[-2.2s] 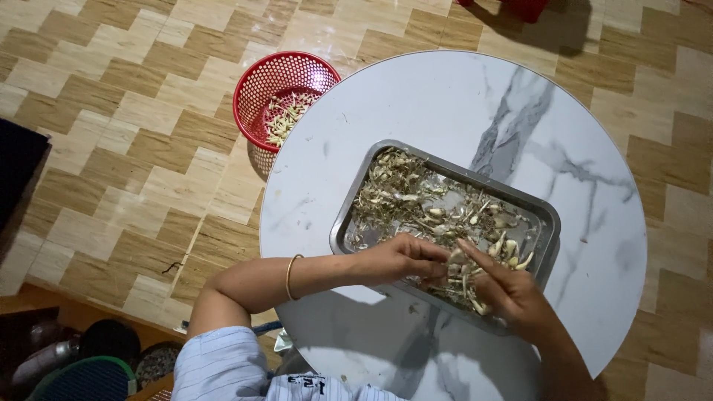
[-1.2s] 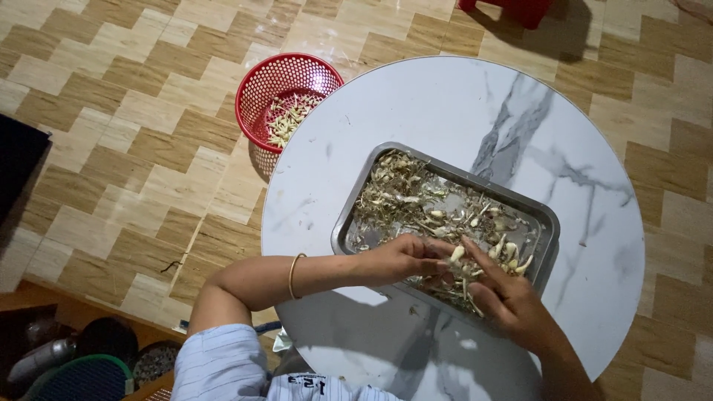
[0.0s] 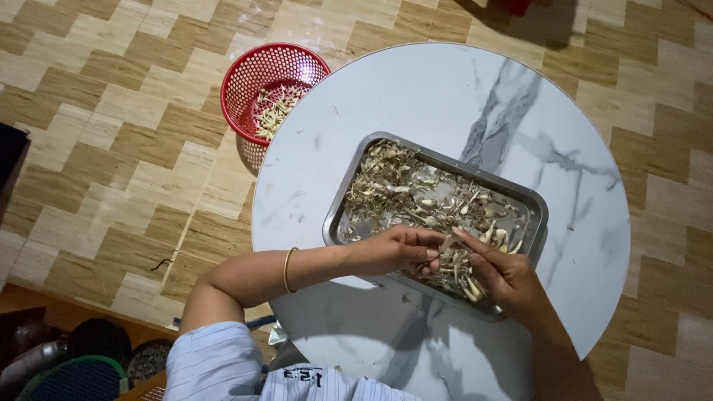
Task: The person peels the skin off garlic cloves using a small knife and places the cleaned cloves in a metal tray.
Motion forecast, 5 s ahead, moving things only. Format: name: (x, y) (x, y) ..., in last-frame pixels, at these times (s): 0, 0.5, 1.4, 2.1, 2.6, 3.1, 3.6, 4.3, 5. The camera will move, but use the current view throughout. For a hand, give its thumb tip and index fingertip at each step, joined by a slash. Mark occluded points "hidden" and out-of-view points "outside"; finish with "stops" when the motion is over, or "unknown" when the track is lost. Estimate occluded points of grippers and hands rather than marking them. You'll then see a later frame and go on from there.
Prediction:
small knife with yellow handle: (450, 243) (474, 224) (454, 238) (471, 203) (452, 244) (449, 242) (433, 233) (460, 232) (444, 246)
pale garlic clove with stem: (446, 245) (452, 239) (451, 239) (452, 230) (449, 228) (448, 236) stops
left hand: (435, 254)/(455, 243) (438, 256)/(456, 240) (448, 254)/(460, 234) (445, 243)/(452, 227) (442, 246)/(449, 226) (440, 256)/(448, 232) (441, 251)/(445, 236) (442, 251)/(454, 235) (440, 254)/(451, 238)
right hand: (476, 261)/(459, 233) (486, 259)/(474, 224) (481, 254)/(461, 230) (499, 237)/(477, 222) (470, 262)/(468, 216) (468, 259)/(456, 228) (458, 262)/(447, 236) (478, 254)/(461, 232) (469, 268)/(463, 227)

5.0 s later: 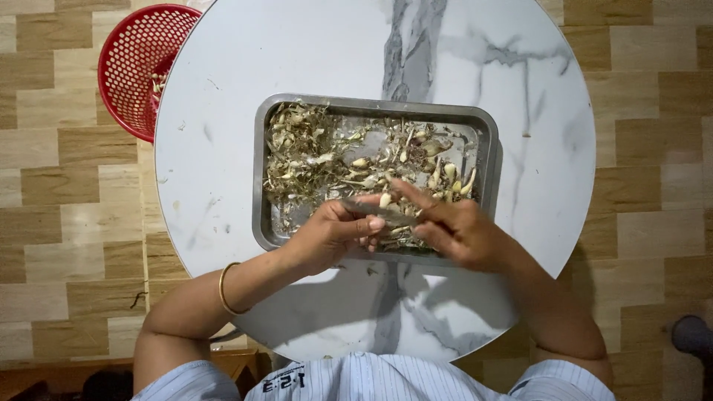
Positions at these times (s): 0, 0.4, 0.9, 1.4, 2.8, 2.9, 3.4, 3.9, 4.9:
small knife with yellow handle: (384, 214) (390, 210) (397, 174) (373, 214) (419, 183) (416, 196) (397, 220) (387, 219) (407, 198)
left hand: (381, 225)/(392, 200) (380, 226)/(392, 207) (385, 227)/(396, 202) (385, 233)/(390, 207) (380, 226)/(394, 208) (380, 226)/(394, 204) (384, 232)/(392, 201) (378, 227)/(382, 190) (377, 218)/(381, 197)
right hand: (418, 228)/(399, 186) (420, 228)/(402, 188) (419, 201)/(402, 172) (408, 231)/(386, 195) (436, 200)/(416, 168) (429, 208)/(405, 181) (412, 230)/(394, 189) (406, 236)/(392, 195) (420, 216)/(406, 184)

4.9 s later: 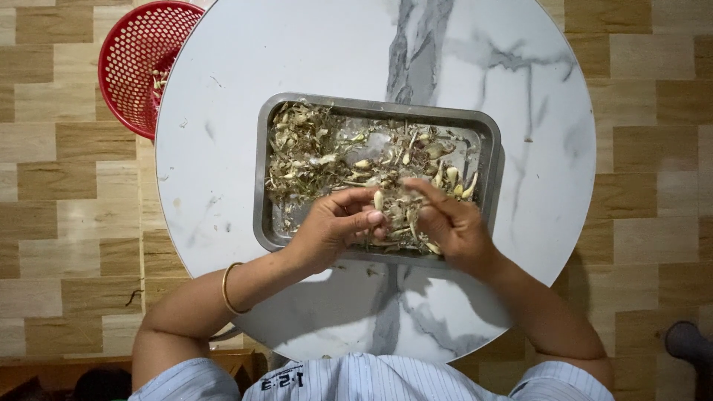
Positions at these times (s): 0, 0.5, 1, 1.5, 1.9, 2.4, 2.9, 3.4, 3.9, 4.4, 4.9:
small knife with yellow handle: (410, 197) (380, 187) (385, 209) (386, 205) (365, 210) (388, 208) (365, 203) (418, 194) (379, 210) (377, 206) (392, 206)
left hand: (380, 217)/(383, 196) (388, 230)/(392, 203) (386, 220)/(385, 194) (382, 209)/(379, 192) (379, 216)/(382, 201) (377, 214)/(379, 194) (373, 219)/(374, 204) (364, 205)/(365, 186) (372, 208)/(371, 192) (377, 209)/(373, 193) (370, 207)/(371, 187)
right hand: (423, 215)/(409, 183) (419, 216)/(402, 190) (409, 226)/(388, 192) (414, 226)/(394, 198) (399, 231)/(374, 198) (411, 228)/(391, 196) (401, 228)/(382, 196) (435, 208)/(420, 178) (403, 237)/(412, 185) (401, 230)/(396, 188) (415, 232)/(399, 190)

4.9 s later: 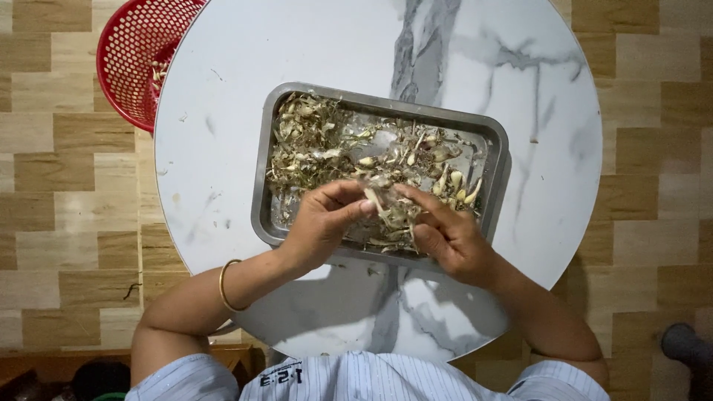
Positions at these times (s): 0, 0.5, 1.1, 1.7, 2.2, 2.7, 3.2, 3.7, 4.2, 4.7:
small knife with yellow handle: (396, 203) (381, 207) (405, 210) (377, 238) (377, 215) (376, 219) (406, 178) (375, 204) (374, 220) (369, 212)
pale garlic clove with stem: (373, 199) (387, 226) (387, 222) (386, 219) (386, 222) (385, 221) (383, 220) (386, 212) (384, 207) (382, 205)
left hand: (373, 204)/(375, 183) (382, 231)/(391, 215) (384, 235)/(399, 211) (383, 240)/(399, 222) (381, 240)/(395, 220) (381, 237)/(393, 215) (383, 233)/(396, 212) (383, 235)/(389, 223) (381, 232)/(392, 207) (376, 221)/(387, 205)
right hand: (419, 230)/(403, 186) (409, 222)/(384, 192) (425, 224)/(400, 196) (412, 248)/(393, 202) (416, 236)/(389, 199) (414, 240)/(393, 205) (435, 212)/(421, 178) (415, 231)/(392, 203) (403, 244)/(387, 192) (401, 234)/(381, 190)

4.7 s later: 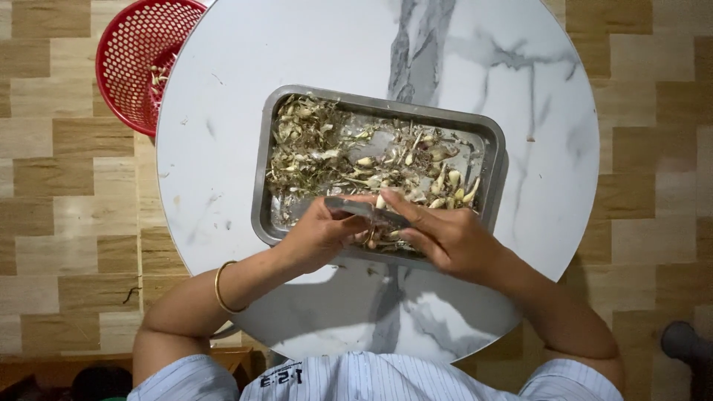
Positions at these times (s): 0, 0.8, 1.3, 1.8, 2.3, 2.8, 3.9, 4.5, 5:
small knife with yellow handle: (368, 211) (398, 160) (371, 192) (413, 194) (368, 212) (399, 189) (407, 205) (371, 216) (408, 208)
right hand: (399, 232)/(379, 189) (428, 202)/(410, 168) (407, 219)/(393, 191) (430, 216)/(418, 187) (406, 229)/(381, 195) (414, 214)/(397, 174) (413, 219)/(391, 218) (409, 233)/(386, 199) (426, 219)/(396, 196)

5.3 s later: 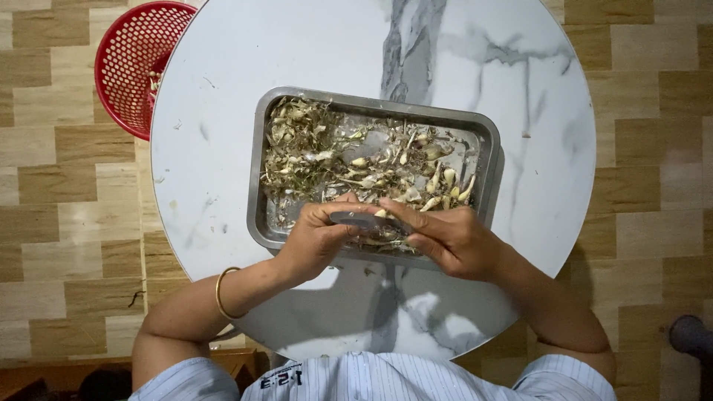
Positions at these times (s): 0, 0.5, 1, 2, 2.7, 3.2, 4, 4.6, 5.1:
small knife with yellow handle: (369, 221) (395, 186) (368, 217) (373, 224) (372, 225) (372, 224) (403, 212) (353, 225) (400, 203)
left hand: (375, 230)/(383, 212) (379, 224)/(385, 213) (374, 226)/(381, 212) (375, 229)/(383, 215) (376, 232)/(384, 223) (377, 231)/(382, 228) (375, 226)/(385, 218) (366, 206)/(371, 198) (381, 227)/(387, 214)
right hand: (411, 235)/(387, 200) (425, 216)/(408, 179) (406, 236)/(380, 197) (413, 240)/(389, 198) (414, 239)/(386, 207) (411, 241)/(380, 209) (428, 229)/(410, 202) (387, 243)/(366, 203) (423, 218)/(401, 221)

